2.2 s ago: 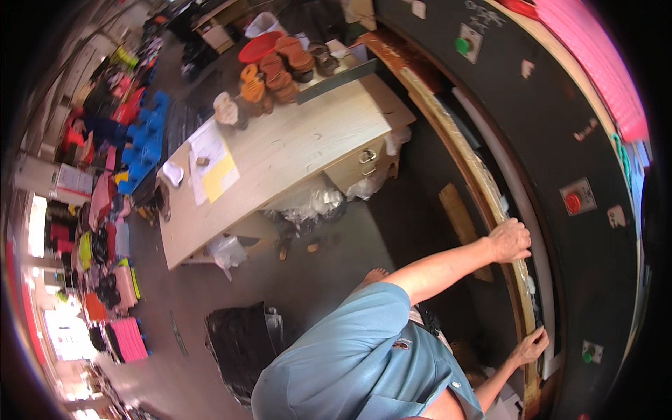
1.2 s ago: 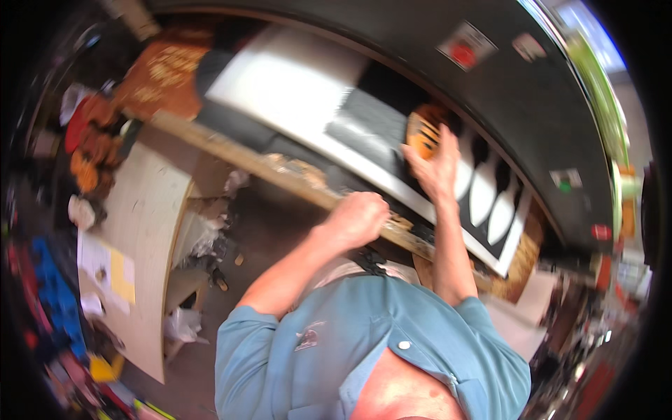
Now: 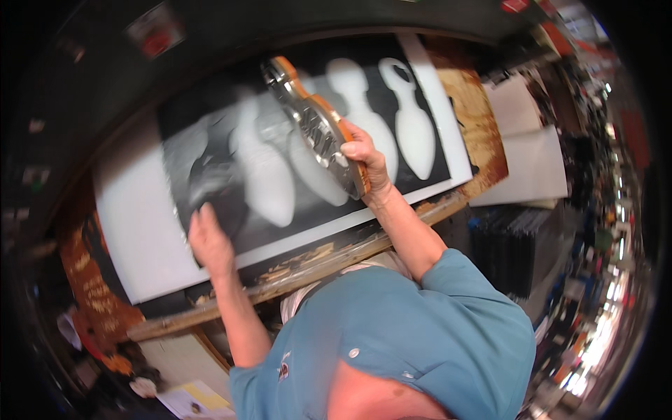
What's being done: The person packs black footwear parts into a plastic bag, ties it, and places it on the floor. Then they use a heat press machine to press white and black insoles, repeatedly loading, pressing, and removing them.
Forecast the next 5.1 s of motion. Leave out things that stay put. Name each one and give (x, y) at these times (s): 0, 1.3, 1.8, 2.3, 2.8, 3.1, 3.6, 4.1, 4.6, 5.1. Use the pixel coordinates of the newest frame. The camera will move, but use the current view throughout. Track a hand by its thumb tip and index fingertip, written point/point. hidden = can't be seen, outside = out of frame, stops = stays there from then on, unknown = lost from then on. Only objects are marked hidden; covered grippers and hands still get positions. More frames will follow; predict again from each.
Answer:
orange sole-shaped cutting die: (317, 126) (452, 126) (453, 128) (453, 128) (453, 128) (453, 128) (453, 128) (454, 115) (428, 123) (193, 164)
black slotted insole piece: (217, 178) (221, 203) (271, 223) (279, 205) (115, 275) (111, 254) (104, 256) stops
small black oval scrap: hidden (209, 140) (234, 166) (251, 147) (296, 134) (286, 144) (372, 116) hidden hidden hidden
left hand: (204, 205)/(213, 203) (213, 238)/(204, 224) (261, 256)/(262, 209) (262, 190)/(250, 175) (95, 243)/(87, 234) (95, 239)/(91, 233) (154, 220)/(142, 202) (213, 208)/(196, 188) (207, 206)/(193, 188) (184, 218)/(174, 193)
right hand: (348, 148)/(315, 116) (454, 129)/(457, 118) (258, 165)/(251, 142) (269, 144)/(263, 135) (293, 127)/(290, 117) (281, 136)/(278, 126) (381, 102)/(368, 94) (438, 151)/(468, 125) (421, 174)/(437, 137) (213, 219)/(207, 172)

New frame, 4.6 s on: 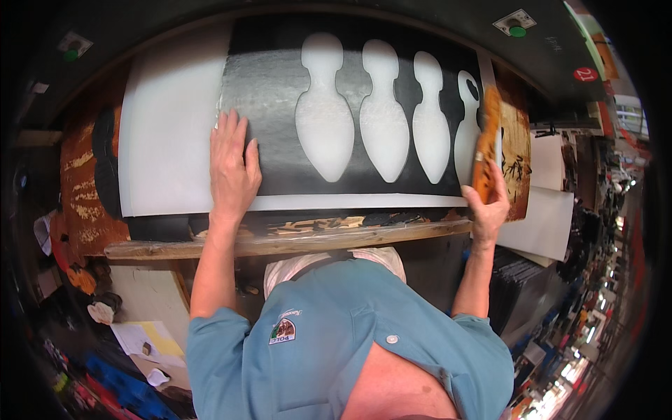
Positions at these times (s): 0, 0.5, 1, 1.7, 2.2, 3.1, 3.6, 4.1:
orange sole-shaped cutting die: (487, 145) (258, 92) (251, 103) (241, 164) (241, 164) (241, 164) (249, 95) (294, 90)
worn wooden sliding press tray: (310, 233) (310, 233) (310, 233) (314, 193) (313, 192) (273, 223) (246, 237) (246, 237)
white cutting board: (299, 115) (299, 115) (299, 115) (302, 134) (307, 127) (305, 115) stops
left hand: (250, 141)/(244, 118) (225, 144)/(223, 115) (211, 173)/(216, 151) (252, 206)/(247, 213) (255, 201)/(248, 212) (275, 215)/(266, 224) (228, 143)/(224, 119) (264, 148)/(243, 118)
right hand: (465, 188)/(486, 161) (254, 157)/(268, 106) (268, 191)/(280, 125) (519, 140)/(509, 136) (412, 193)/(413, 196) (429, 181)/(428, 177) (245, 140)/(269, 86) (296, 122)/(309, 79)

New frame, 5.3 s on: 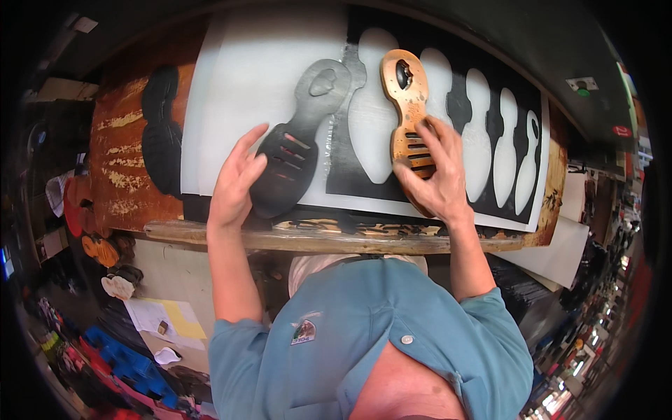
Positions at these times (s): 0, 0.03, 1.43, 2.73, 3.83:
orange sole-shaped cutting die: (412, 126) (411, 126) (426, 137) (483, 132) (439, 153)
black rubber sheet with cutouts: (441, 131) (441, 131) (452, 125) (427, 162) (421, 163)
black slotted insole piece: (299, 136) (301, 139) (167, 127) (159, 128) (159, 128)
left hand: (268, 160)/(275, 137) (268, 151)/(275, 127) (151, 114)/(142, 108) (341, 287)/(365, 255) (286, 147)/(280, 127)
right hand: (401, 168)/(418, 126) (398, 157)/(414, 118) (532, 141)/(538, 140) (494, 197)/(508, 160) (513, 192)/(519, 185)

